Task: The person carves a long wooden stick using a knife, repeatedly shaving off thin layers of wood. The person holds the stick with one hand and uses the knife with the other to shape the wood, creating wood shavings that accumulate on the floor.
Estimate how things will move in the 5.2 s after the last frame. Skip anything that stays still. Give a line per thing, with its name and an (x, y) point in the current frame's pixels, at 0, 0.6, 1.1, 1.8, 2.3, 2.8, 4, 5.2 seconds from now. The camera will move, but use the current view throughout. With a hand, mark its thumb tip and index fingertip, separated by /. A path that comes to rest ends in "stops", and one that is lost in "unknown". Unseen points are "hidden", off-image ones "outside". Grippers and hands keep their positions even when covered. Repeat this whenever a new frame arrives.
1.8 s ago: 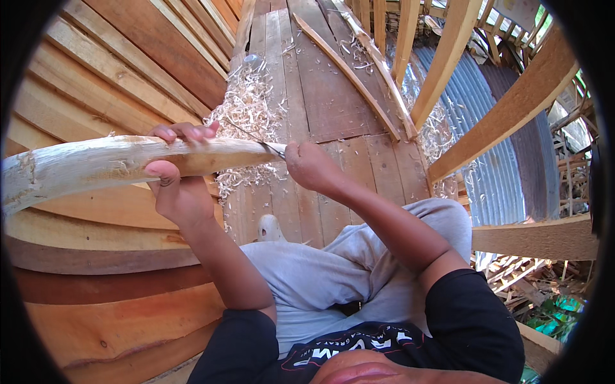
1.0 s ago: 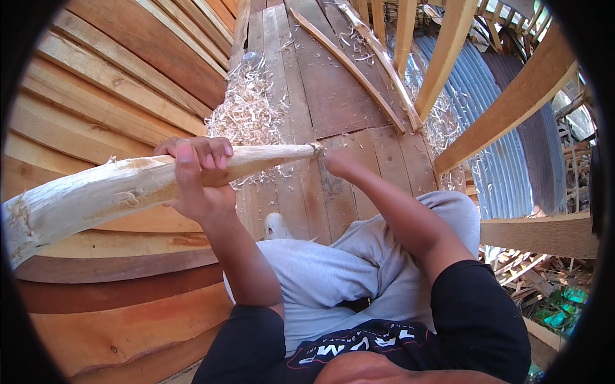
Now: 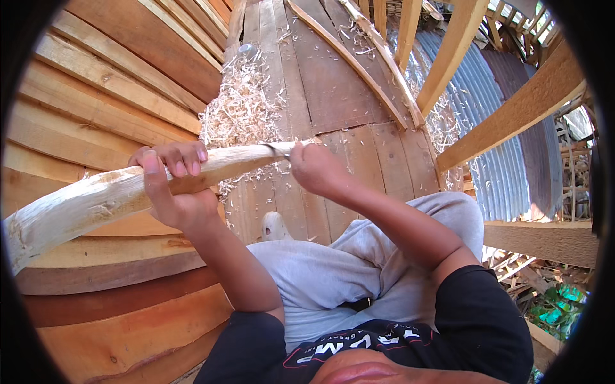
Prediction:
long pale peeled wooden stick: (173, 177) (179, 172) (180, 176) (167, 181) (169, 201) (156, 198) (181, 173) (184, 174)
knife with a narrow dark blade: (276, 150) (306, 141) (305, 144) (270, 153) (301, 148) (279, 153) (309, 143) (304, 143)
left hand: (144, 163)/(154, 161) (158, 153)/(167, 157) (156, 162)/(167, 162) (134, 178)/(148, 176) (188, 188)/(189, 181) (161, 185)/(171, 182) (157, 179)/(166, 174) (139, 191)/(151, 188)
right hand: (299, 146)/(306, 161) (316, 146)/(320, 157) (314, 148)/(320, 157) (295, 150)/(301, 170) (312, 146)/(316, 160) (301, 151)/(304, 161) (322, 143)/(326, 157) (323, 140)/(330, 154)

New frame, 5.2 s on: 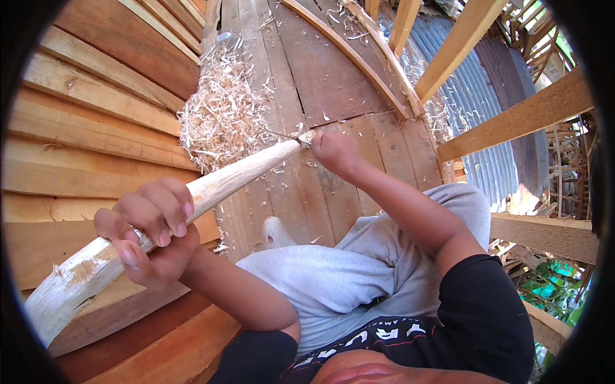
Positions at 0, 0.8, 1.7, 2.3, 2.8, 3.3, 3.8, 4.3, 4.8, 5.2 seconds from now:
long pale peeled wooden stick: (173, 211) (168, 210) (170, 208) (167, 215) (154, 209) (147, 250) (189, 335) (205, 348) (205, 383) (200, 367)
knife with a narrow dark blade: (296, 139) (302, 106) (297, 130) (311, 139) (304, 135) (307, 150) (356, 115) (340, 105) (348, 112) (351, 94)
left hand: (119, 246)/(132, 236) (114, 247)/(120, 222) (131, 192)/(120, 199) (146, 193)/(127, 193) (148, 169)/(122, 186) (115, 231)/(88, 237) (167, 318)/(125, 333) (185, 338)/(131, 352) (173, 383)/outside (179, 379)/(120, 365)
right hand: (317, 135)/(325, 149) (316, 114)/(323, 134) (303, 132)/(323, 157) (311, 132)/(332, 153) (306, 133)/(324, 157) (307, 142)/(334, 161) (352, 101)/(371, 131) (344, 108)/(348, 136) (346, 105)/(365, 136) (354, 97)/(364, 133)

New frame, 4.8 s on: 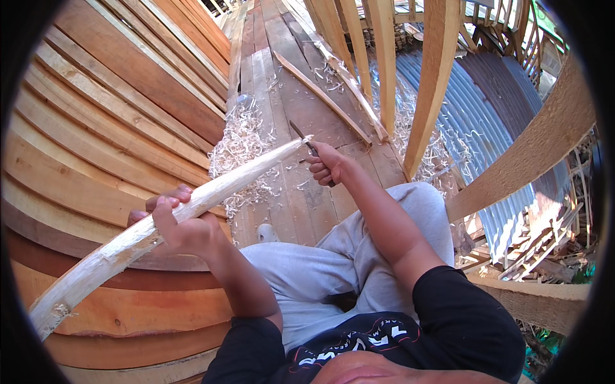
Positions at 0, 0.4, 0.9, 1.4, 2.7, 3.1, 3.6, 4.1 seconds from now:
long pale peeled wooden stick: (173, 216) (175, 219) (175, 218) (187, 200) (166, 137) (169, 115) (152, 113) (154, 163)
knife with a narrow dark blade: (308, 143) (306, 130) (319, 135) (333, 124) (309, 153) (314, 156) (312, 161) (300, 157)
left hand: (164, 199)/(154, 211) (166, 202)/(142, 213) (163, 204)/(142, 214) (163, 193)/(140, 203) (217, 139)/(192, 135) (228, 126)/(207, 122) (213, 128)/(182, 127) (191, 141)/(166, 157)
right hand: (309, 139)/(322, 158) (308, 132)/(321, 156) (317, 128)/(333, 146) (335, 112)/(347, 133) (317, 161)/(316, 164) (324, 165)/(322, 166) (320, 167)/(321, 166) (307, 169)/(309, 165)

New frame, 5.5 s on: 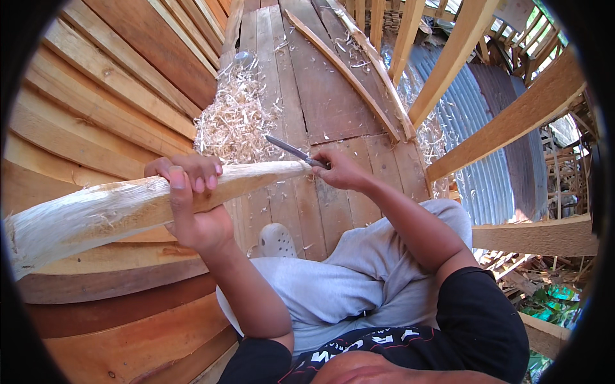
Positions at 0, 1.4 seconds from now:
left hand: (174, 177)/(174, 174) (185, 195)/(173, 177)
right hand: (313, 174)/(314, 163) (318, 163)/(321, 185)

